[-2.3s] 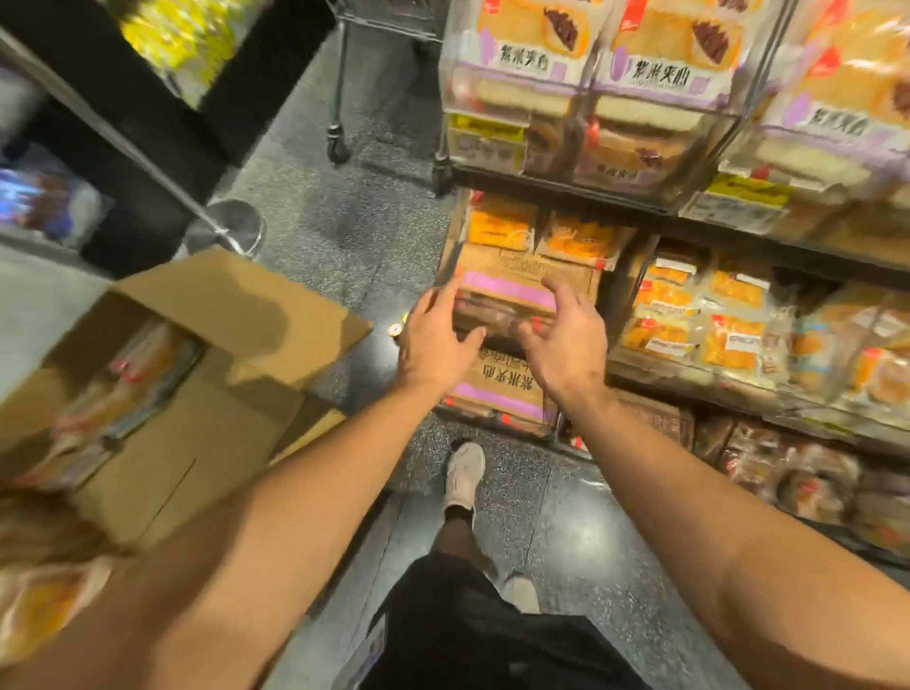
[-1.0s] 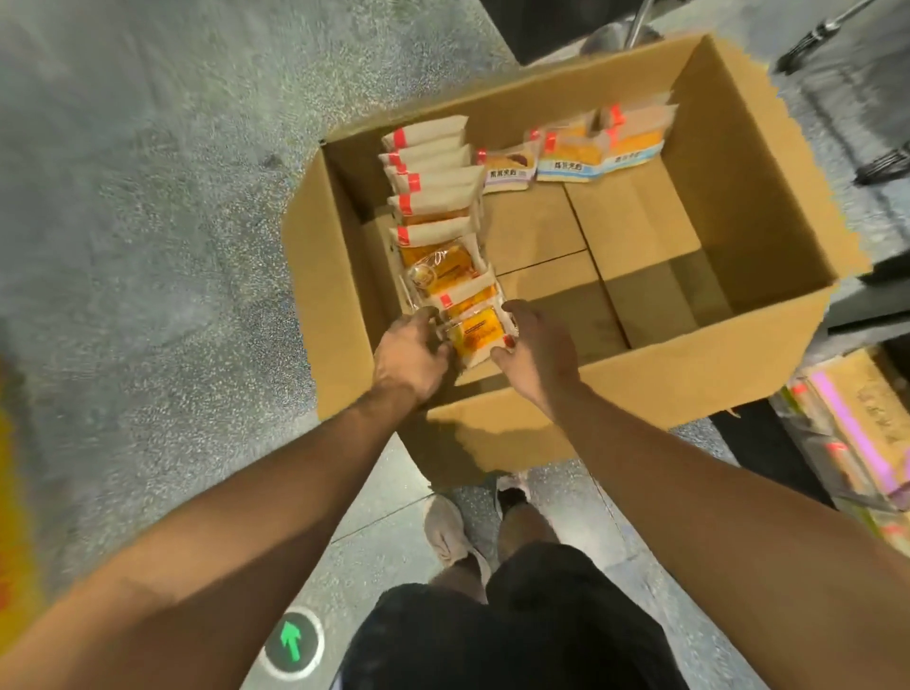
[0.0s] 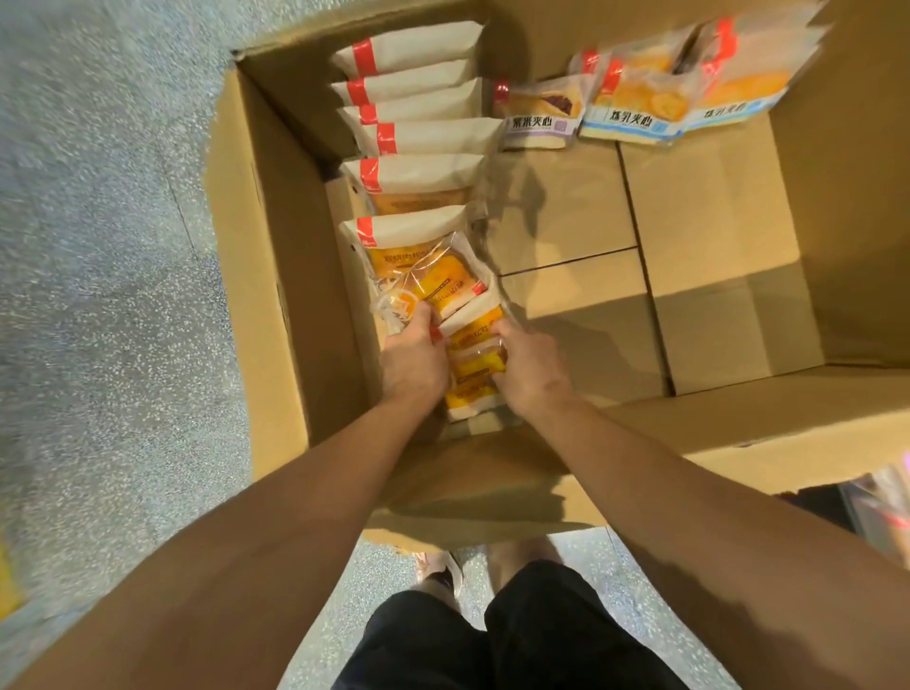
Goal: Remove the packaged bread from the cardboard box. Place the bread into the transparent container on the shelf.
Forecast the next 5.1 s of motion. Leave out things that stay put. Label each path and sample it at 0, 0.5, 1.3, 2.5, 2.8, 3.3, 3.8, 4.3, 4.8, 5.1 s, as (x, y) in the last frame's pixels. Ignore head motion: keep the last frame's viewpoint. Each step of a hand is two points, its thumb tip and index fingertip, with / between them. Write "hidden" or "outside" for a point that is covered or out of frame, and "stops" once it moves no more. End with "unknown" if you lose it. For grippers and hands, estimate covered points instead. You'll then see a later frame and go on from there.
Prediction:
orange packaged bread: (475, 378) (530, 387) outside outside outside outside outside outside stops
orange packaged bread: (469, 324) (468, 345) outside outside outside outside outside outside stops
left hand: (442, 330)/(439, 321) (433, 356)/(435, 326) outside outside outside outside outside outside outside (555, 561)/(527, 478)
right hand: (490, 371)/(489, 341) (562, 406)/(570, 353) outside outside outside outside outside outside outside (665, 563)/(689, 502)

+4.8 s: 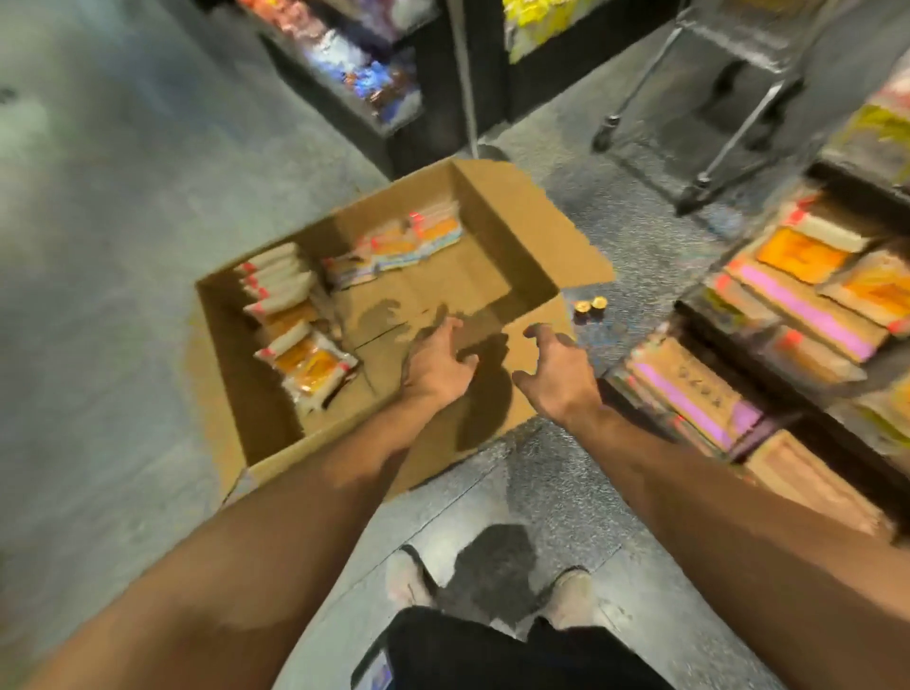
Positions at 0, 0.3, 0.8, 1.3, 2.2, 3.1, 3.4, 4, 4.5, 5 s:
orange packaged bread: (320, 373) (320, 373) (320, 373) (315, 375) (334, 375) (641, 350) (892, 366) outside (885, 292) (863, 302)
orange packaged bread: hidden hidden hidden hidden (296, 388) (548, 308) (739, 308) (834, 257) (815, 259) (791, 262)
left hand: (476, 354)/(462, 325) (321, 402)/(310, 380) (256, 413)/(250, 397) (289, 379)/(285, 372) (280, 386)/(282, 379) (509, 301)/(521, 289) (703, 294)/(721, 283) (802, 238)/(832, 229) (785, 246)/(809, 235) (786, 297)/(801, 283)
right hand: (517, 374)/(528, 336) (370, 393)/(389, 375) (296, 397)/(297, 370) (328, 369)/(311, 344) (343, 383)/(336, 352) (665, 385)/(685, 328) outside outside outside (864, 339)/(909, 311)

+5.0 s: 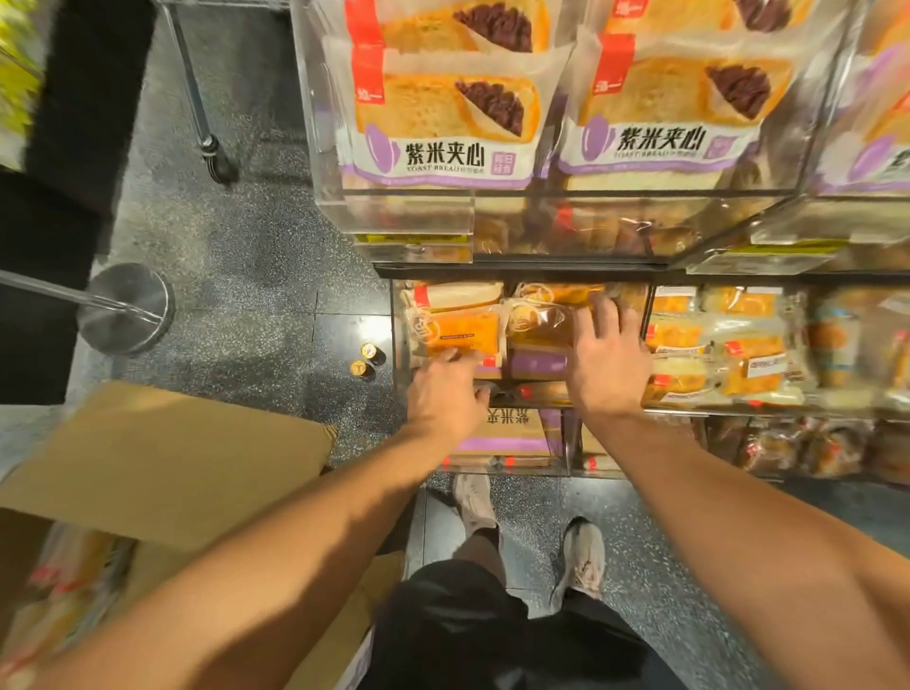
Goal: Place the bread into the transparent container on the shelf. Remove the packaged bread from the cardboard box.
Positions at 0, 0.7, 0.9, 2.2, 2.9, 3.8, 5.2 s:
left hand: (485, 387)/(485, 352) (489, 387)/(483, 333) (481, 403)/(477, 359) outside outside outside outside
right hand: (574, 372)/(585, 318) (542, 389)/(546, 343) (542, 399)/(544, 361) outside outside outside outside

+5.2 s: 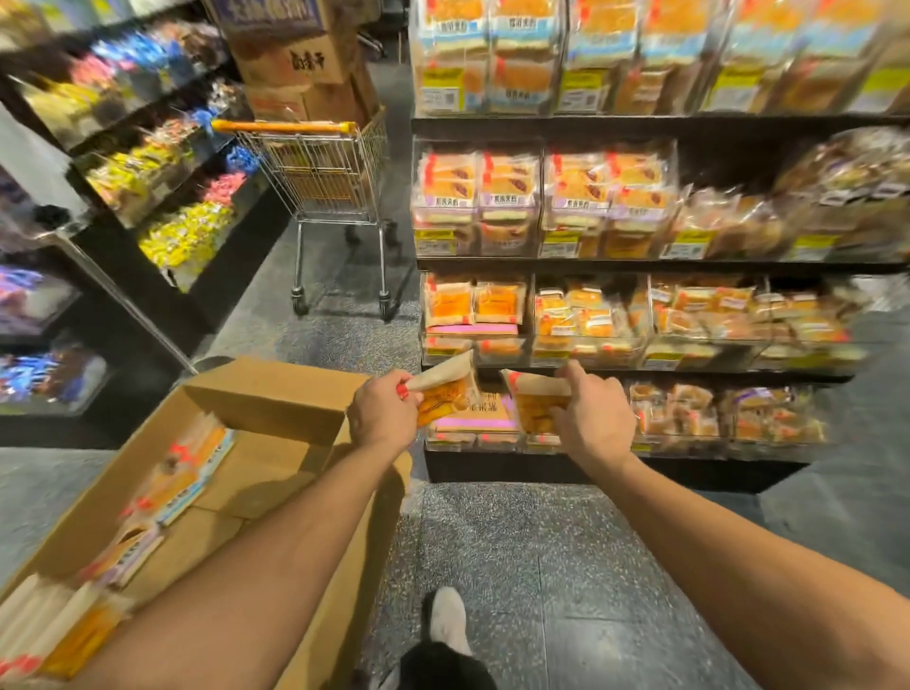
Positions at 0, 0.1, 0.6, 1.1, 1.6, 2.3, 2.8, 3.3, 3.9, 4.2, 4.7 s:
orange packaged bread: (442, 390) (443, 370) (447, 300) (458, 315) (460, 324) (456, 327) stops
orange packaged bread: (537, 401) (532, 376) (497, 300) (496, 313) (499, 320) stops
left hand: (419, 392)/(418, 385) (419, 370)/(419, 362) (426, 289)/(428, 284) (434, 305)/(442, 299) (447, 312)/(441, 301) (449, 316)/(438, 307) (417, 369)/(402, 357) (320, 558)/(294, 548) outside outside (114, 680)/outside
right hand: (562, 403)/(562, 376) (551, 376)/(552, 348) (511, 299)/(512, 284) (504, 310)/(505, 298) (507, 319)/(509, 301) (500, 321)/(498, 307) (455, 368)/(455, 345) (377, 538)/(368, 503) outside/(139, 647) (63, 685)/(53, 634) (92, 630)/(64, 605)

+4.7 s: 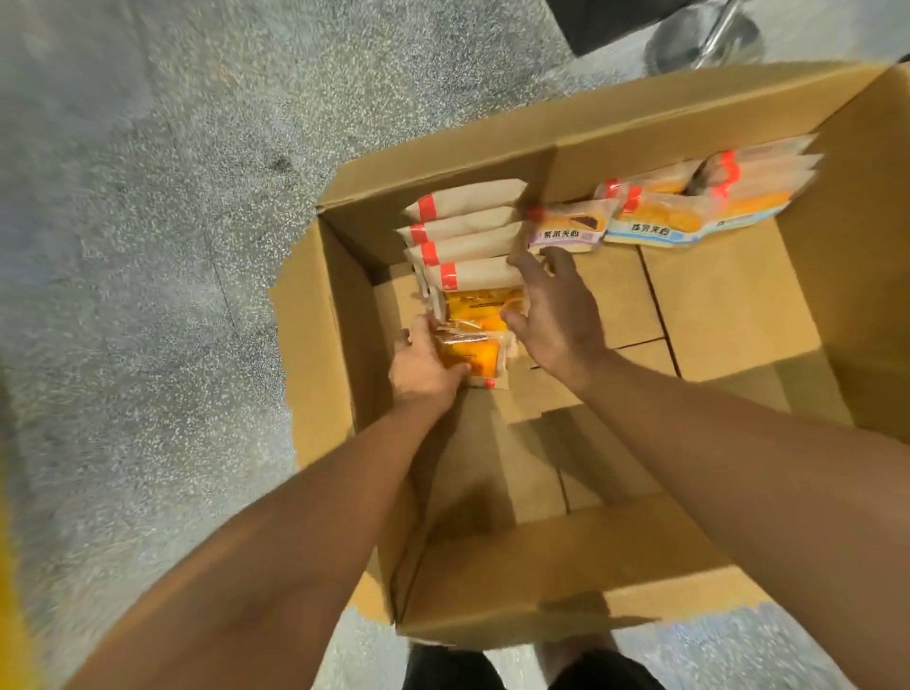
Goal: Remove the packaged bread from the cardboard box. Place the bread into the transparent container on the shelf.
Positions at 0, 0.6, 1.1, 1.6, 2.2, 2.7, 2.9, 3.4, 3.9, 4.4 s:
orange packaged bread: (473, 356) (473, 391) (761, 616) outside outside outside outside outside outside outside
orange packaged bread: (481, 287) (514, 331) outside hidden outside outside outside outside outside outside
left hand: (470, 364)/(437, 322) (454, 409)/(440, 385) (750, 644)/(755, 577) outside outside outside outside outside outside outside
right hand: (505, 314)/(511, 255) (548, 353)/(549, 311) outside unknown

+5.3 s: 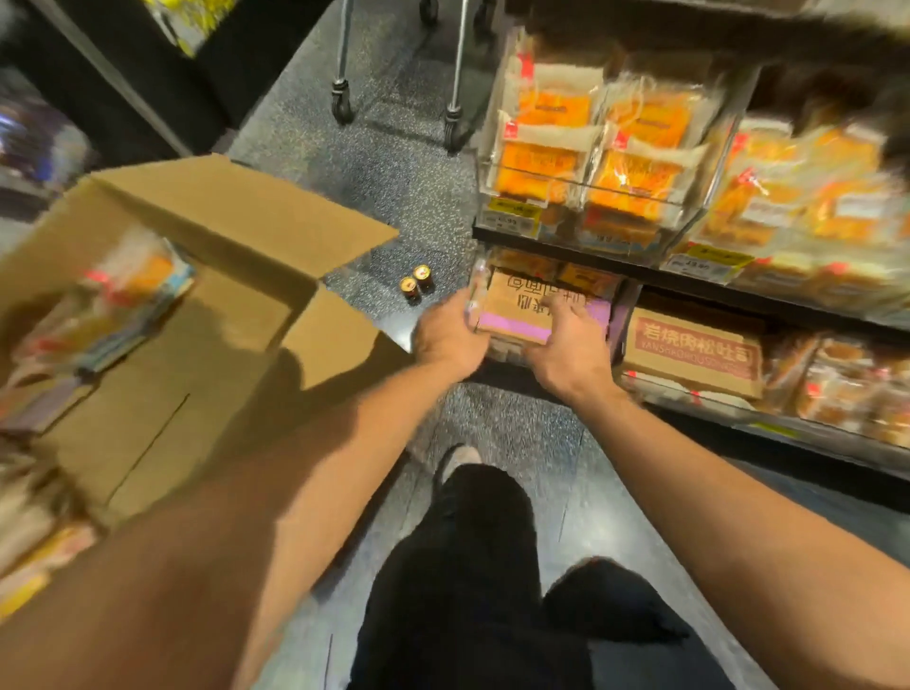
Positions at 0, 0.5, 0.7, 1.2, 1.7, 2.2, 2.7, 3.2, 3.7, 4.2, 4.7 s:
orange packaged bread: outside outside outside outside outside outside outside outside outside (461, 408) (543, 307)
orange packaged bread: hidden (66, 544) (66, 544) (66, 544) (59, 558) (126, 568) (114, 618) (71, 543) (193, 447) (558, 388) (585, 309)
left hand: (483, 329)/(474, 286) (129, 549)/(91, 504) outside outside (14, 628)/outside outside outside outside (76, 515)/(62, 475) (445, 400)/(452, 359) (527, 298)/(539, 281)
right hand: (531, 349)/(545, 303) (178, 549)/(188, 467) outside/(6, 575) outside (49, 548)/(84, 509) (95, 571)/(139, 505) (77, 611)/(117, 548) (50, 556)/(67, 535) (180, 484)/(197, 422) (582, 429)/(586, 369) (605, 329)/(609, 300)

